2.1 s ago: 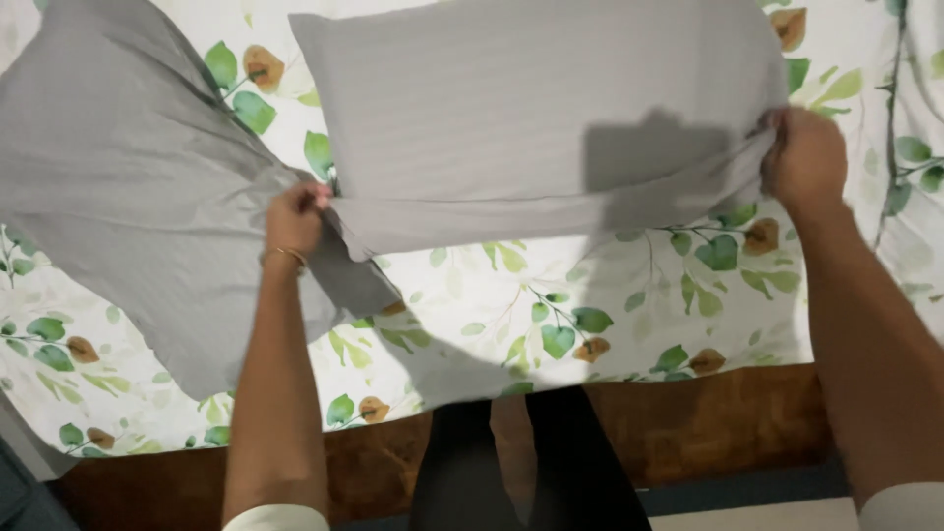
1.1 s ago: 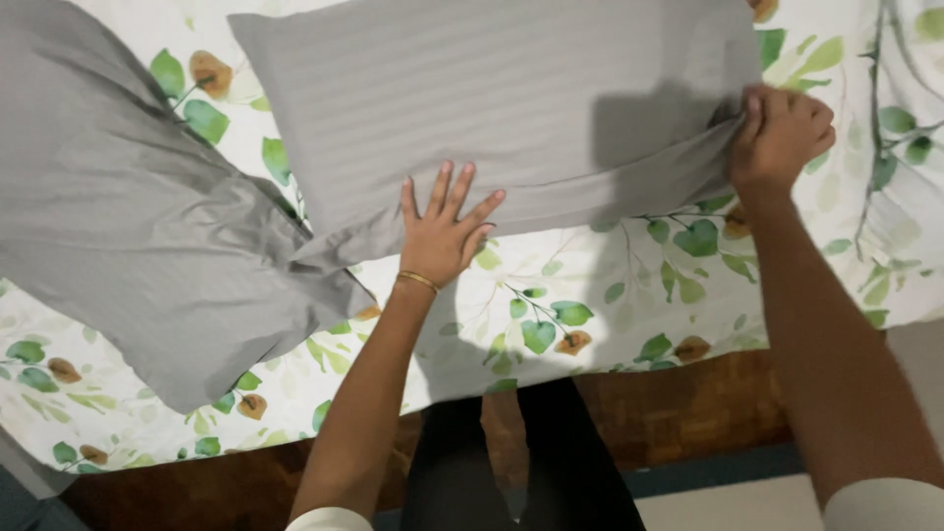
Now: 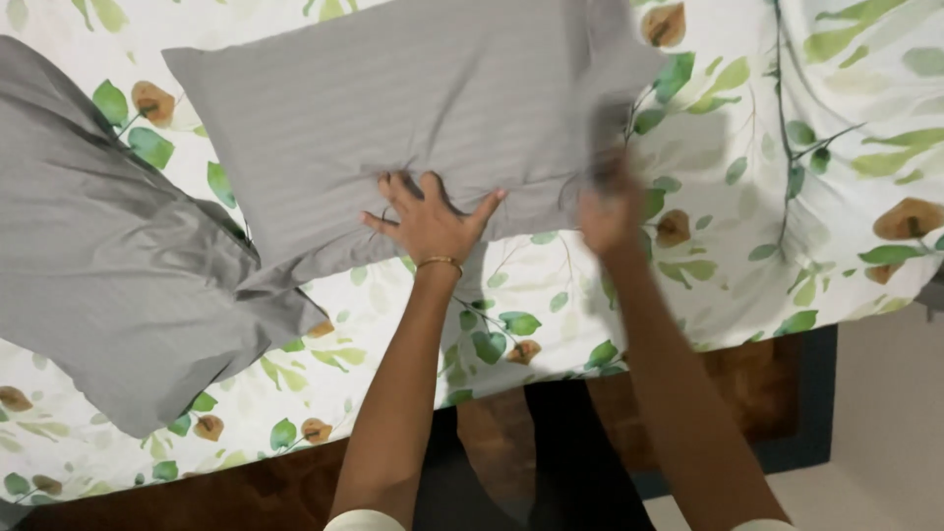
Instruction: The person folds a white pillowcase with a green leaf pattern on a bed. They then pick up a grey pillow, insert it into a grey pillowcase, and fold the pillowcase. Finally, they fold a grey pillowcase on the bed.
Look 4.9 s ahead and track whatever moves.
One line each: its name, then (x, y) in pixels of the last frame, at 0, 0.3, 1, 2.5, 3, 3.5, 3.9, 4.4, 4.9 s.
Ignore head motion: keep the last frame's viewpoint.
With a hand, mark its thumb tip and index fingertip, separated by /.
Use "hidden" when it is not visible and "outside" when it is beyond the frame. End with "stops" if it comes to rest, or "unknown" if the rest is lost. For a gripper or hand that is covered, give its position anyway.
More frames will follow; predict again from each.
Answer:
grey striped pillow: (413, 130) (407, 128) (404, 131) (398, 122) (405, 139) (410, 133) (413, 138) (408, 150) (393, 147)
left hand: (500, 198)/(438, 190) (482, 202)/(443, 179) (517, 209)/(510, 200) (516, 229)/(507, 218) (530, 236)/(523, 233) (507, 223)/(496, 215) (506, 244)/(498, 244) (478, 256)/(474, 253) (458, 262)/(464, 275)
right hand: (607, 170)/(598, 160) (502, 236)/(481, 192) (544, 188)/(535, 175) (622, 124)/(623, 113) (665, 80)/(669, 72) (624, 98)/(620, 33) (588, 65)/(603, 47) (579, 114)/(596, 96) (605, 108)/(605, 99)

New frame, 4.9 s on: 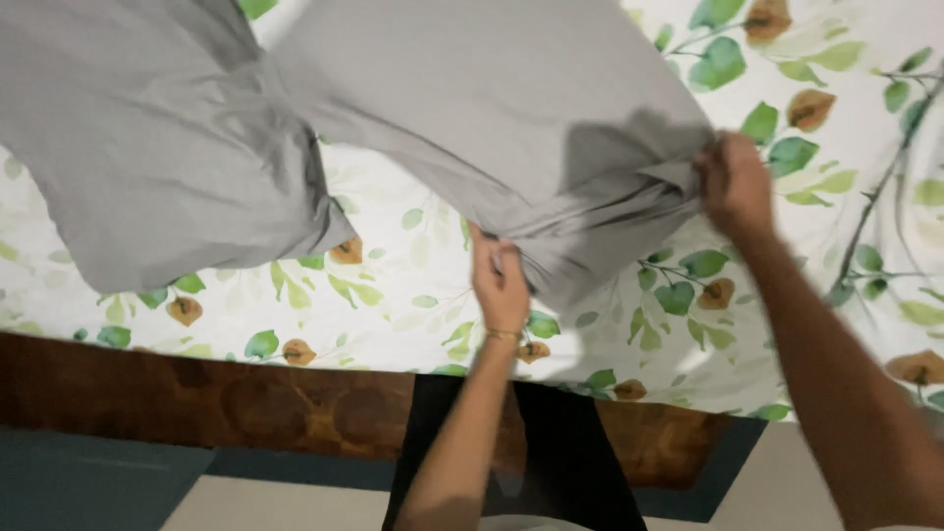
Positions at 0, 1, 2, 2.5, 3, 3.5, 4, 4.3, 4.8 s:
grey striped pillow: (494, 106) (568, 115) (568, 113) (584, 91) (559, 62) (593, 62) (591, 84) (556, 81) (590, 83)
left hand: (512, 246)/(513, 260) (484, 145)/(477, 161) outside outside outside outside (552, 7)/outside (484, 209)/(432, 176) (540, 182)/(498, 157)
right hand: (704, 161)/(706, 151) (678, 189)/(682, 185) (667, 109)/(676, 113) (671, 105)/(680, 107) (664, 110)/(675, 99) (662, 115)/(672, 110) (669, 113)/(680, 105) (671, 103)/(679, 103) (624, 183)/(678, 139)

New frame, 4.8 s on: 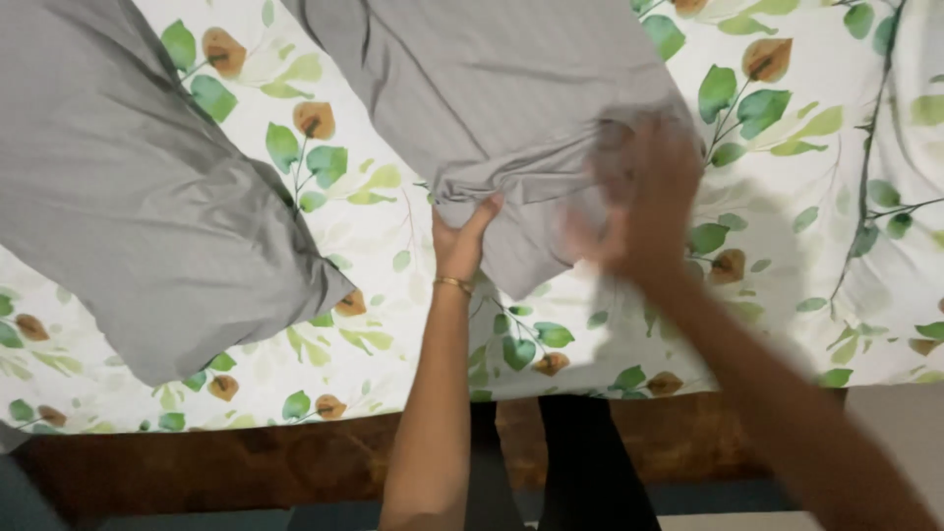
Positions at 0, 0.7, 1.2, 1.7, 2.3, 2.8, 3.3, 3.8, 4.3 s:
grey striped pillow: (509, 103) (734, 3) outside outside outside outside outside outside outside
left hand: (494, 202)/(457, 187) (797, 160)/(699, 119) (707, 86)/(668, 66) (625, 140)/(565, 70) (606, 144)/(547, 77) (613, 141)/(550, 73) (609, 142)/(555, 74) (614, 151)/(564, 78) (621, 132)/(572, 59)
right hand: (557, 190)/(595, 137) (704, 204)/(820, 81) (926, 70)/outside outside outside outside outside outside outside

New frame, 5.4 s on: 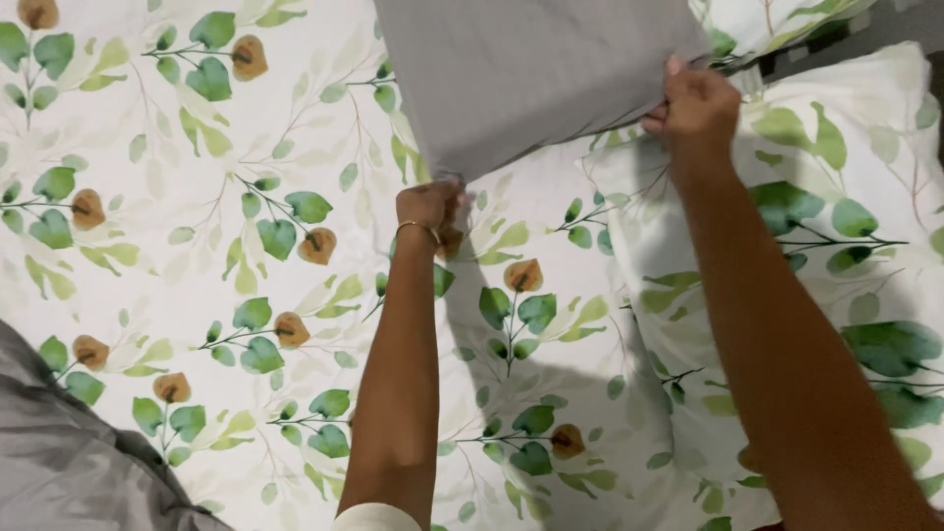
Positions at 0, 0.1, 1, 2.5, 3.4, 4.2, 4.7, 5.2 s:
grey striped pillow: (531, 71) (531, 74) (530, 69) (514, 16) stops
grey striped pillow with loose case: (62, 460) (62, 460) (62, 460) (62, 460) outside (170, 523) outside outside
left hand: (450, 185)/(456, 192) (438, 183)/(442, 186) (435, 152)/(449, 144) (468, 370)/(450, 340) outside outside outside/(403, 526) outside
right hand: (675, 67)/(667, 84) (678, 75)/(675, 86) (617, 55)/(640, 10) (475, 393)/(470, 381) outside (412, 507)/(439, 443) outside/(480, 528) outside

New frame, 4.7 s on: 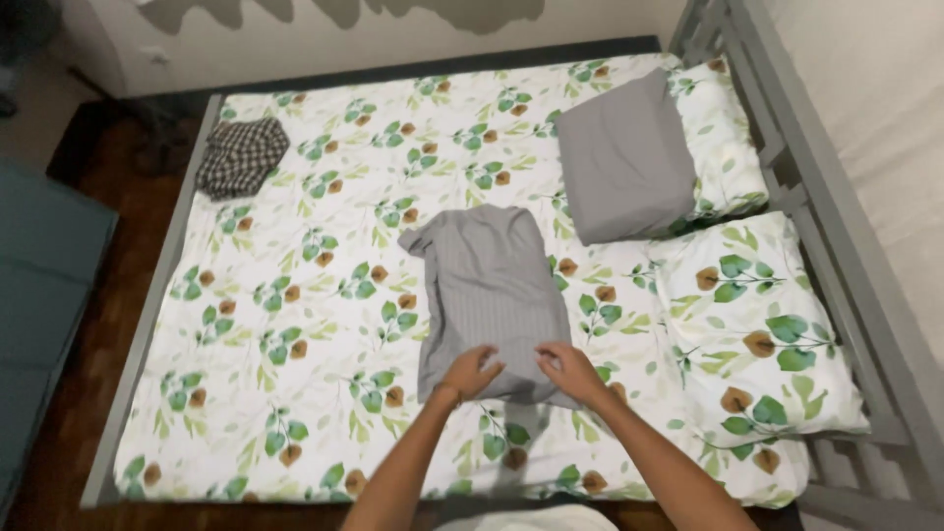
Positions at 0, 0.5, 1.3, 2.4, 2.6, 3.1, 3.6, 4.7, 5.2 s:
grey striped pillow with loose case: (493, 298) (489, 311) (430, 297) (463, 292) (445, 297) (440, 332) (458, 344) (442, 291) (429, 293)
left hand: (499, 365)/(494, 353) (477, 373)/(476, 350) (410, 357)/(419, 344) (445, 371)/(427, 370) (422, 351)/(401, 350) (371, 354)/(366, 311) (408, 337)/(393, 313) (413, 300)/(368, 227) (348, 253)/(362, 220)
right hand: (541, 361)/(539, 350) (540, 348)/(535, 344) (467, 360)/(465, 351) (510, 359)/(538, 356) (505, 340)/(526, 321) (510, 291)/(531, 289) (508, 314)/(541, 293) (440, 298)/(478, 266) (495, 353)/(523, 292)

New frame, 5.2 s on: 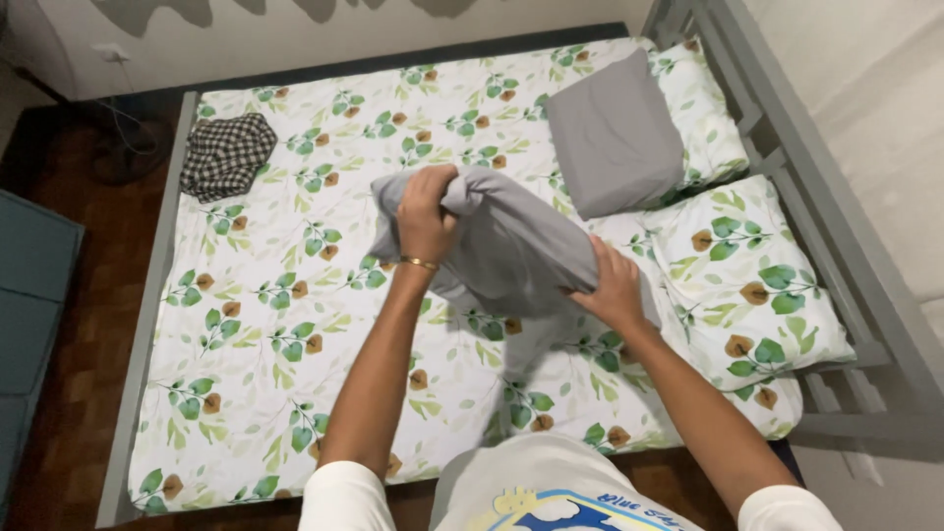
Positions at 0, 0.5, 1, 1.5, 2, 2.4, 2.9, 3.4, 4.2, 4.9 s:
grey striped pillow with loose case: (509, 243) (546, 230) (562, 198) (485, 178) (511, 193) (497, 171) (510, 227) (498, 313) (485, 298) (480, 301)
left hand: (442, 208)/(460, 173) (433, 214)/(426, 159) (502, 229)/(469, 226) (465, 208)/(457, 202) (426, 172)/(427, 169) (467, 227)/(433, 217) (453, 244)/(420, 240) (452, 361)/(443, 357) (472, 425)/(473, 408) (476, 420)/(473, 410)
right hand: (567, 295)/(591, 234) (600, 267)/(612, 231) (606, 248)/(616, 214) (597, 236)/(604, 219) (578, 261)/(596, 231) (569, 249)/(591, 220) (550, 287)/(576, 287) (569, 366)/(574, 363) (529, 386)/(531, 372) (541, 399)/(543, 398)

